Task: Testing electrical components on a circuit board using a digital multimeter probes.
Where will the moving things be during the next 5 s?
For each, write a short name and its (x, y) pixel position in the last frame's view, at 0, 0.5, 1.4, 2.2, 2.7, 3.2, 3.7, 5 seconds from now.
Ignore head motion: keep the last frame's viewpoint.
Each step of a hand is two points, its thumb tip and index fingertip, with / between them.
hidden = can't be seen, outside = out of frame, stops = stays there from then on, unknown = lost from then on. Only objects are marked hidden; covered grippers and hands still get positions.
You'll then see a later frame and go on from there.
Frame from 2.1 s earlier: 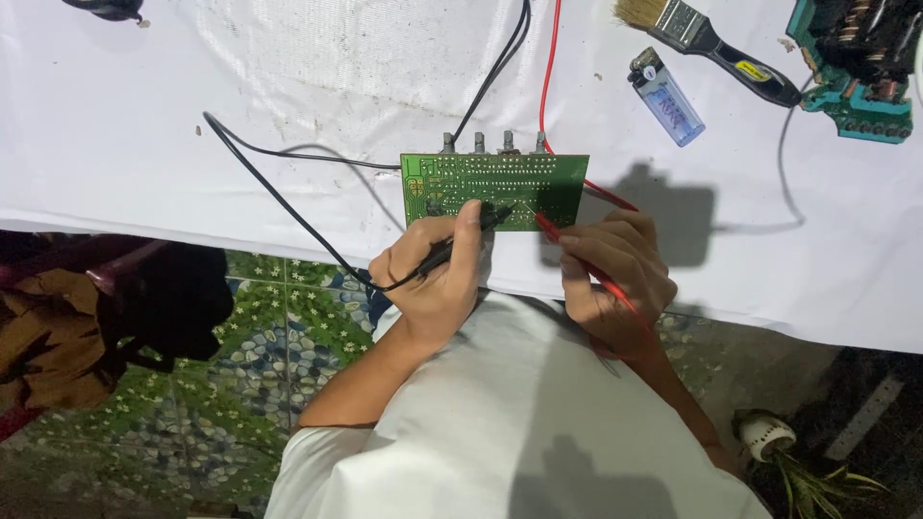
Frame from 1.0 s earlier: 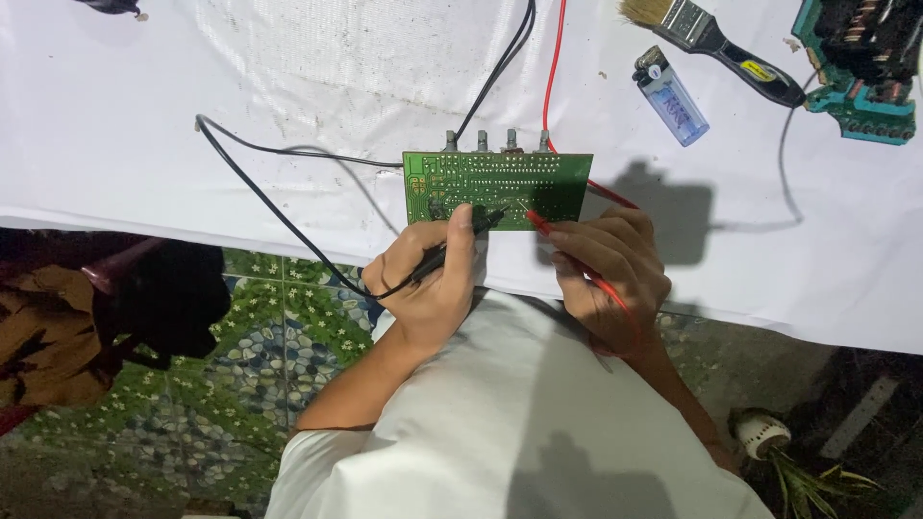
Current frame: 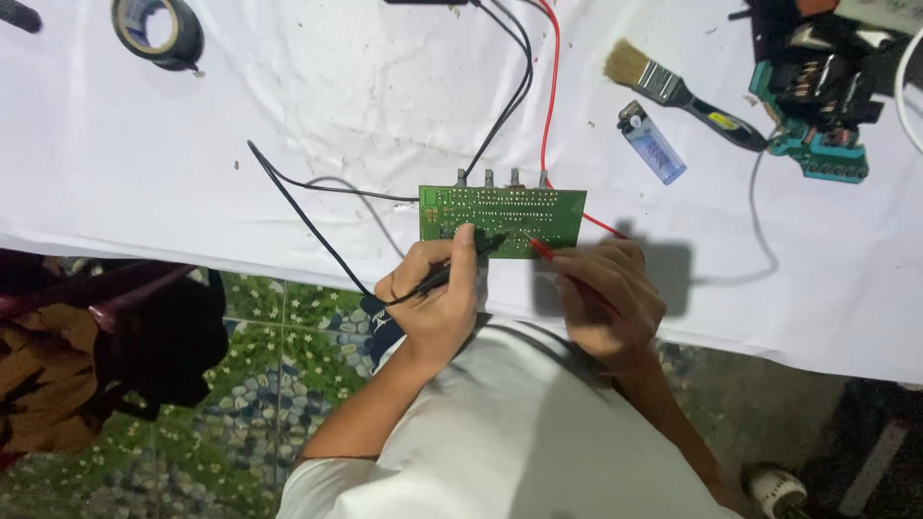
black multimeter probe: (460, 262) (449, 260) (446, 271) (447, 272) (448, 269) (449, 267) (444, 273) (450, 269)
red multimeter probe: (570, 272) (557, 292) (555, 283) (556, 284) (558, 277) (547, 292) (571, 280) (564, 272)
left hand: (467, 230)/(469, 260) (448, 234)/(451, 260) (433, 238)/(449, 271) (433, 238)/(451, 268) (435, 237)/(451, 268) (434, 241)/(444, 281) (430, 240)/(443, 276) (437, 235)/(452, 270)
right hand: (558, 271)/(555, 259) (545, 291)/(539, 276) (548, 289)/(543, 272) (551, 287)/(542, 274) (552, 277)/(544, 261) (539, 313)/(536, 289) (565, 281)/(558, 263) (555, 268)/(553, 256)

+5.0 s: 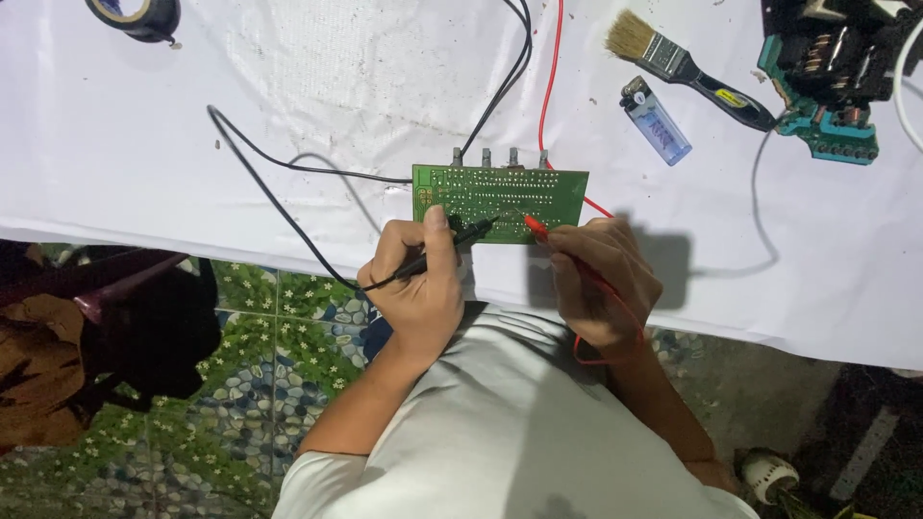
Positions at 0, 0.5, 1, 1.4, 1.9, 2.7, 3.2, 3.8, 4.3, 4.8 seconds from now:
black multimeter probe: (446, 251) (447, 221) (444, 228) (462, 231) (476, 230) (478, 227) (477, 228) (484, 228) (487, 225) (496, 225)
red multimeter probe: (565, 252) (573, 245) (572, 241) (576, 242) (579, 241) (579, 240) (579, 241) (585, 239) (590, 239) (596, 240)
left hand: (432, 215)/(448, 252) (454, 183)/(457, 221) (442, 192)/(449, 232) (467, 194)/(468, 233) (484, 192)/(484, 233) (487, 193)/(487, 226) (489, 191)/(487, 223) (500, 190)/(494, 226) (507, 186)/(504, 222) (520, 185)/(514, 225)
right hand: (557, 248)/(555, 236) (569, 246)/(561, 232) (569, 242)/(582, 247) (572, 239)/(570, 219) (578, 240)/(574, 226) (581, 239)/(577, 224) (575, 237)/(573, 221) (583, 240)/(581, 224) (592, 235)/(588, 225) (598, 237)/(594, 227)

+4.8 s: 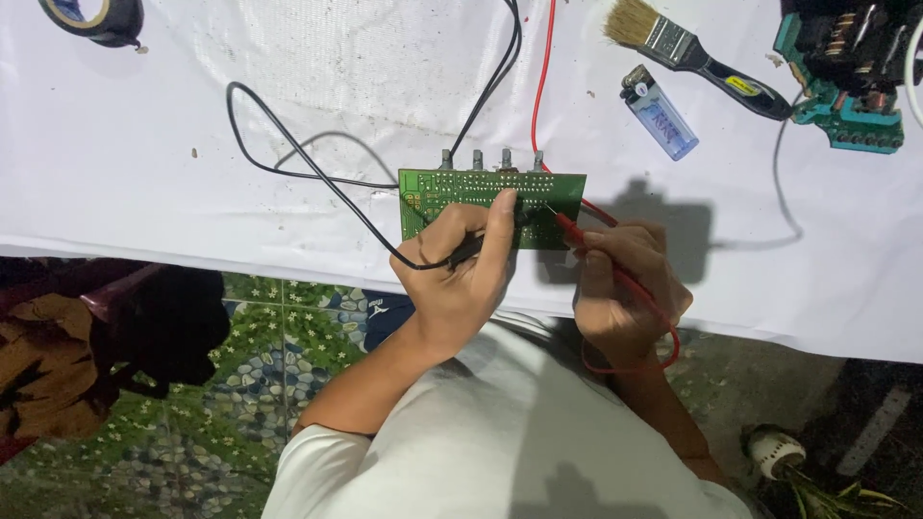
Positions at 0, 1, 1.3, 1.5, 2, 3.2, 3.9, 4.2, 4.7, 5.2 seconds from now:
black multimeter probe: (487, 238) (489, 239) (488, 239) (485, 237) (483, 237) (480, 236) (474, 239) (474, 239) (468, 236) (467, 234)
red multimeter probe: (594, 251) (596, 249) (597, 248) (595, 248) (592, 247) (586, 246) (583, 246) stops
left hand: (512, 195)/(506, 237) (511, 197)/(506, 238) (509, 199)/(507, 235) (504, 201)/(502, 236) (502, 198)/(500, 235) (496, 197)/(493, 233) (492, 200)/(489, 235) (490, 201)/(489, 234) (484, 197)/(483, 231) (482, 193)/(479, 229)
right hand: (597, 248)/(593, 238) (598, 244)/(593, 232) (594, 241)/(592, 232) (595, 240)/(592, 234) (591, 241)/(589, 233) (580, 242)/(582, 233) (576, 243)/(577, 233) (574, 244)/(578, 230) (574, 246)/(575, 229) (570, 246)/(571, 233)

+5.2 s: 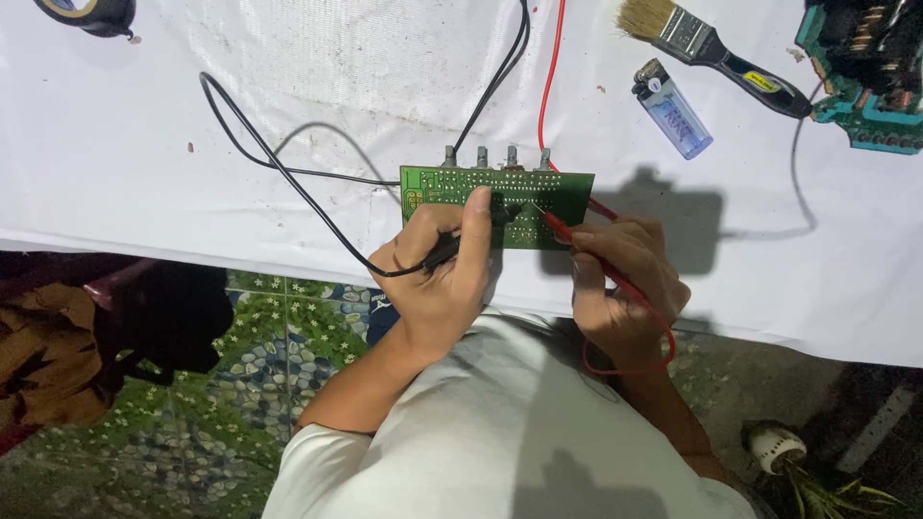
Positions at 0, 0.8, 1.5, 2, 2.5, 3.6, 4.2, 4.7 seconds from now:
black multimeter probe: (470, 236) (462, 236) (461, 236) (462, 236) (461, 236) stops
left hand: (486, 195)/(483, 232) (472, 195)/(475, 230) (472, 196)/(474, 226) (471, 196)/(473, 225) (471, 195)/(471, 227) (474, 196)/(474, 227) (461, 194)/(464, 228) (466, 197)/(469, 230)

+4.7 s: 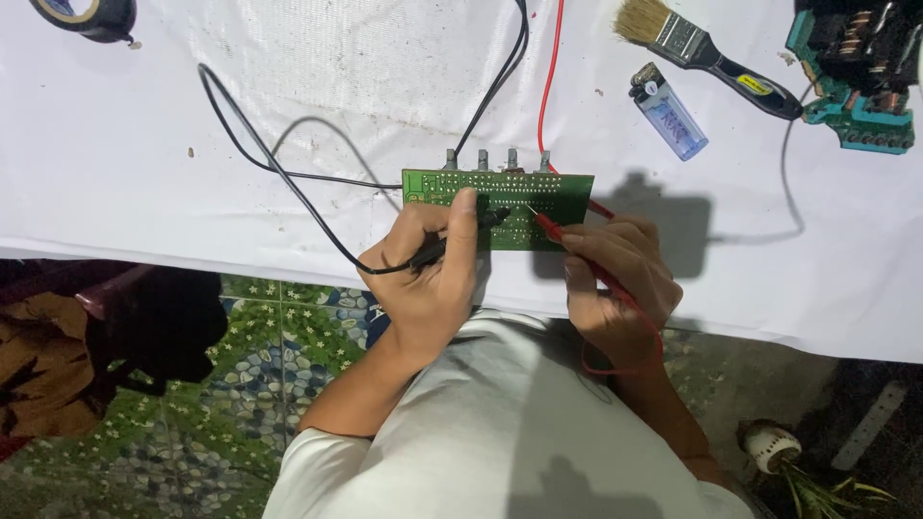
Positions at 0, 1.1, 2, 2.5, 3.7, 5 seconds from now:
black multimeter probe: (459, 239) (460, 240) (461, 233) (453, 234) (457, 234) (433, 239)
left hand: (470, 198)/(473, 231) (472, 192)/(474, 226) (471, 191)/(473, 228) (464, 191)/(467, 225) (467, 193)/(468, 229) (440, 198)/(446, 231)

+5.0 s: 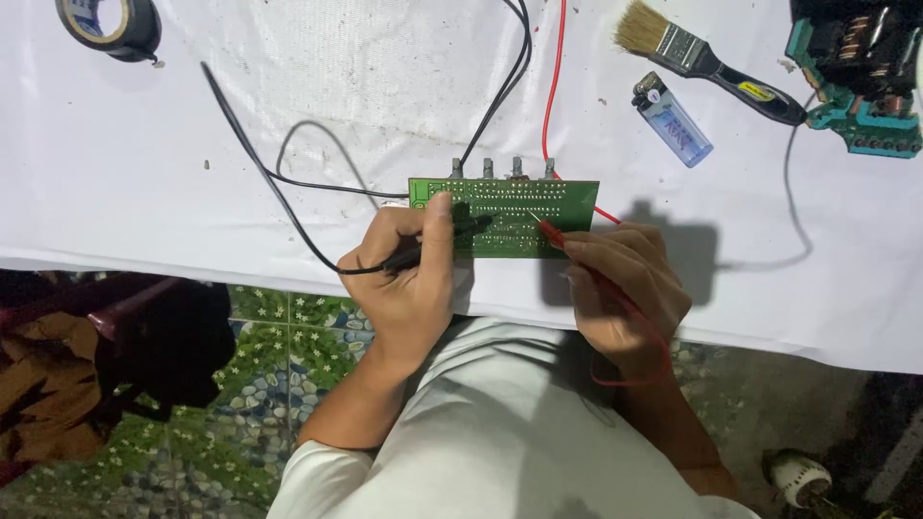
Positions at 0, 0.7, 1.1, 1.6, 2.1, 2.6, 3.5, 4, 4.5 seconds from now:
black multimeter probe: (437, 244) (417, 265) (419, 272) (430, 273) (427, 270) (426, 267) (500, 248) (512, 241) (512, 244)
red multimeter probe: (581, 261) (583, 282) (586, 286) (653, 275) (641, 268) (629, 259) stops
left hand: (443, 202)/(449, 236) (406, 224)/(426, 253) (417, 233)/(430, 265) (432, 227)/(436, 257) (430, 222)/(436, 259) (427, 221)/(435, 260) (517, 204)/(495, 258) (533, 198)/(508, 254) (529, 202)/(508, 251)
right hand: (568, 264)/(566, 253) (571, 281)/(567, 269) (573, 272)/(574, 275) (640, 262)/(627, 257) (636, 256)/(624, 248) (625, 252)/(612, 246) (639, 247)/(625, 238) (638, 246)/(625, 238) (631, 248)/(621, 237)

